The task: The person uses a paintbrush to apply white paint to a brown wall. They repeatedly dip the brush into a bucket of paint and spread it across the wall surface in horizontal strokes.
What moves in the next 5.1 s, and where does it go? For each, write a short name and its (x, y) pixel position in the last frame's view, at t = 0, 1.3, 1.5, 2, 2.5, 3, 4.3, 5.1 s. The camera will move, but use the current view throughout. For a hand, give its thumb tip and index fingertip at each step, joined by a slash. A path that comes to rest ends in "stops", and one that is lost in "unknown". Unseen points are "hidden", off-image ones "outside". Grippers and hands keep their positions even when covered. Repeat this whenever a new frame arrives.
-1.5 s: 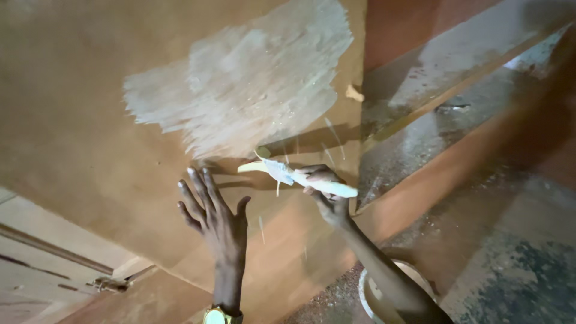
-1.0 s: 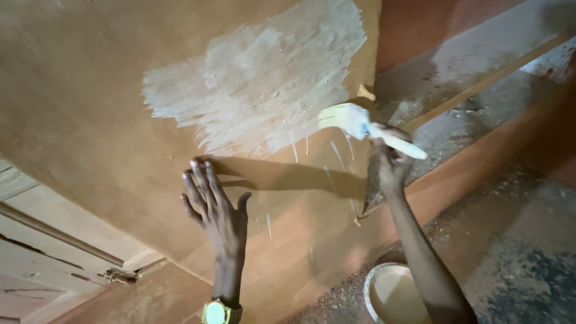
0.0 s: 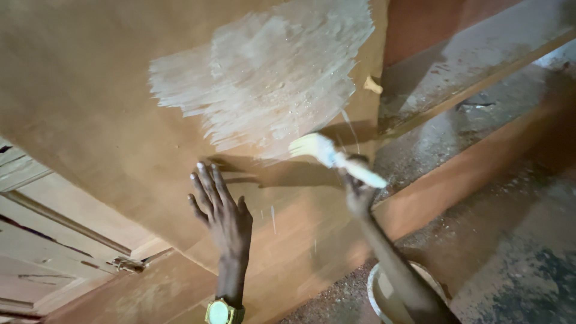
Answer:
paintbrush with pale handle: (338, 159) (375, 135) (358, 143) (280, 188) (376, 141) (284, 192) (352, 166) (314, 202)
left hand: (243, 199)/(212, 165) (260, 194)/(207, 167) (260, 195)/(207, 170) (254, 203)/(202, 178) (256, 198)/(204, 181) (266, 198)/(215, 178) (282, 209)/(244, 183) (266, 208)/(236, 185)
right hand: (342, 169)/(348, 162) (375, 144)/(385, 137) (349, 155)/(358, 148) (286, 201)/(290, 192) (376, 153)/(386, 146) (296, 196)/(302, 188) (356, 174)/(361, 167) (318, 216)/(322, 208)

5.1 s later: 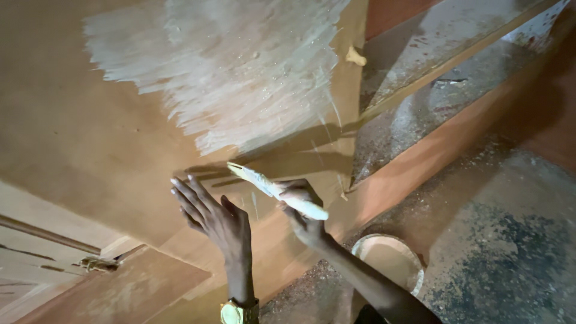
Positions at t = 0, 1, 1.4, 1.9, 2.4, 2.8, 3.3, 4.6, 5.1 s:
paintbrush with pale handle: (275, 190) (214, 177) (296, 116) (188, 187) (303, 107) (256, 121) (195, 130) (287, 91) (233, 125)
left hand: (225, 199)/(186, 176) (183, 192)/(116, 171) (167, 197)/(95, 173) (171, 198)/(100, 176) (167, 189)/(86, 166) (164, 184)/(92, 157) (158, 179)/(73, 152) (153, 167)/(66, 124) (142, 169)/(61, 124)
right hand: (280, 204)/(283, 196) (228, 187)/(231, 176) (301, 128)/(312, 120) (195, 205)/(192, 198) (306, 125)/(320, 113) (256, 139)/(257, 132) (209, 152)/(212, 135) (290, 111)/(305, 97) (238, 149)/(237, 137)

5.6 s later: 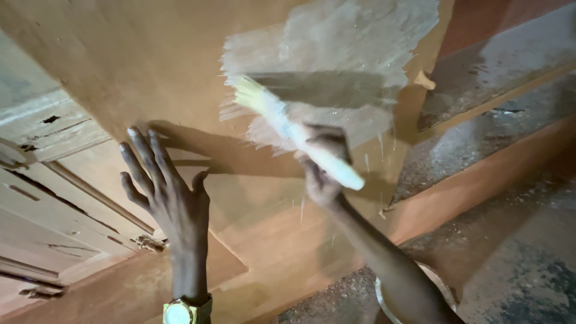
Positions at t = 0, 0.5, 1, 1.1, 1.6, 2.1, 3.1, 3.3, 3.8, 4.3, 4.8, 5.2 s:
paintbrush with pale handle: (295, 134) (332, 113) (281, 171) (308, 155) (281, 187) (317, 157) (349, 175) (390, 172) (277, 219) (391, 168) (282, 229) (381, 165)
left hand: (208, 171)/(150, 133) (206, 182)/(154, 138) (224, 200)/(168, 153) (227, 203)/(173, 158) (224, 204)/(185, 165) (225, 202)/(186, 162) (241, 204)/(202, 171) (244, 203)/(203, 176) (215, 219)/(202, 177) (254, 205)/(203, 179) (234, 221)/(206, 181) (247, 211)/(208, 184)
right hand: (302, 152)/(312, 137) (342, 131)/(353, 125) (292, 188)/(295, 180) (316, 167)/(323, 154) (280, 202)/(283, 198) (321, 169)/(329, 160) (353, 188)/(362, 182) (380, 186)/(391, 181) (290, 228)/(294, 216) (385, 178)/(396, 173) (291, 240)/(295, 233) (386, 179)/(392, 172)

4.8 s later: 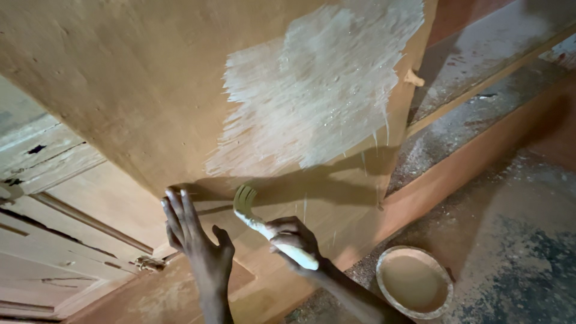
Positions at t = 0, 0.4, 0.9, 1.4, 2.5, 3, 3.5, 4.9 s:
paintbrush with pale handle: (266, 231) (357, 158) (301, 200) (374, 142) (356, 160) (356, 167) (309, 202) (490, 221)
left hand: (216, 230)/(183, 192) (229, 218)/(185, 194) (235, 212)/(188, 195) (222, 222)/(186, 196) (207, 227)/(179, 189) (214, 224)/(180, 191) (221, 224)/(192, 189) (433, 228)/(410, 195)
right hand: (277, 242)/(280, 234) (363, 172)/(368, 165) (313, 198)/(316, 194) (376, 154)/(385, 145) (359, 169)/(364, 162) (354, 179)/(361, 173) (317, 211)/(317, 203) (489, 225)/(496, 222)

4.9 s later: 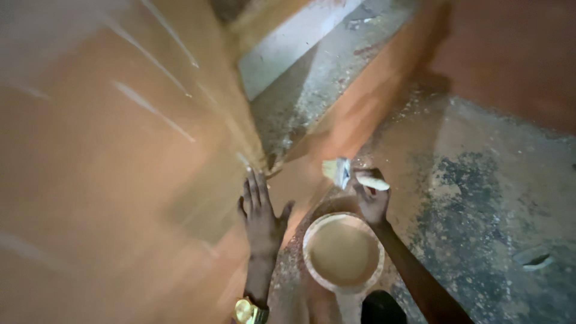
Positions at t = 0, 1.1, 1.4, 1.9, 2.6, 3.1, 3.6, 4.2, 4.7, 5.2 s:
paintbrush with pale handle: (354, 176) (332, 260) (326, 254) (335, 259) (374, 250) (345, 160) (157, 131) (203, 132) (109, 249) (184, 154)
left hand: (293, 202)/(257, 172) (311, 267)/(291, 236) (306, 264)/(286, 233) (305, 262)/(282, 234) (282, 245)/(267, 224) (161, 225)/(109, 209) (51, 241)/outside (57, 232)/outside (68, 266)/(4, 250) (60, 269)/outside
right hand: (354, 181)/(358, 176) (331, 263)/(328, 256) (330, 260)/(329, 253) (335, 261)/(336, 258) (368, 244)/(367, 245) (361, 167)/(356, 161) (187, 134)/(183, 122) (209, 148)/(215, 138) (117, 266)/(108, 261) (195, 160)/(201, 148)

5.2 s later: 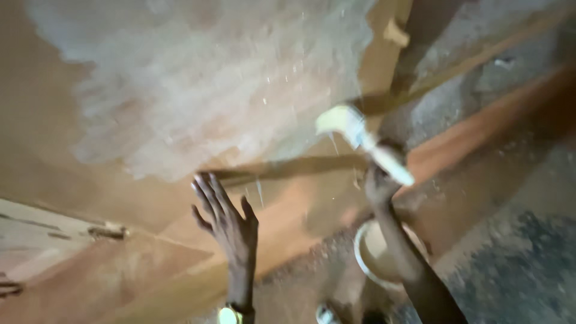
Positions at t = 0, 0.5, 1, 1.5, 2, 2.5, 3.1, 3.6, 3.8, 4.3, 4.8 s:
paintbrush with pale handle: (366, 142) (327, 176) (364, 146) (406, 129) (356, 148) (449, 102) (341, 149) (422, 92) (442, 85) (334, 139) (377, 113)
left hand: (245, 199)/(211, 176) (246, 198)/(212, 177) (247, 191)/(212, 172) (262, 178)/(227, 155) (285, 169)/(246, 144) (285, 161)/(248, 135) (290, 159)/(252, 133) (285, 159)/(249, 131) (278, 158)/(240, 130) (280, 161)/(236, 129) (265, 170)/(219, 142)
right hand: (372, 150)/(386, 143) (329, 188)/(333, 184) (368, 160)/(383, 152) (399, 141)/(410, 138) (361, 165)/(374, 156) (449, 116)/(466, 112) (342, 162)/(344, 159) (433, 102)/(442, 93) (448, 99)/(465, 93) (331, 152)/(338, 147) (376, 126)/(390, 120)

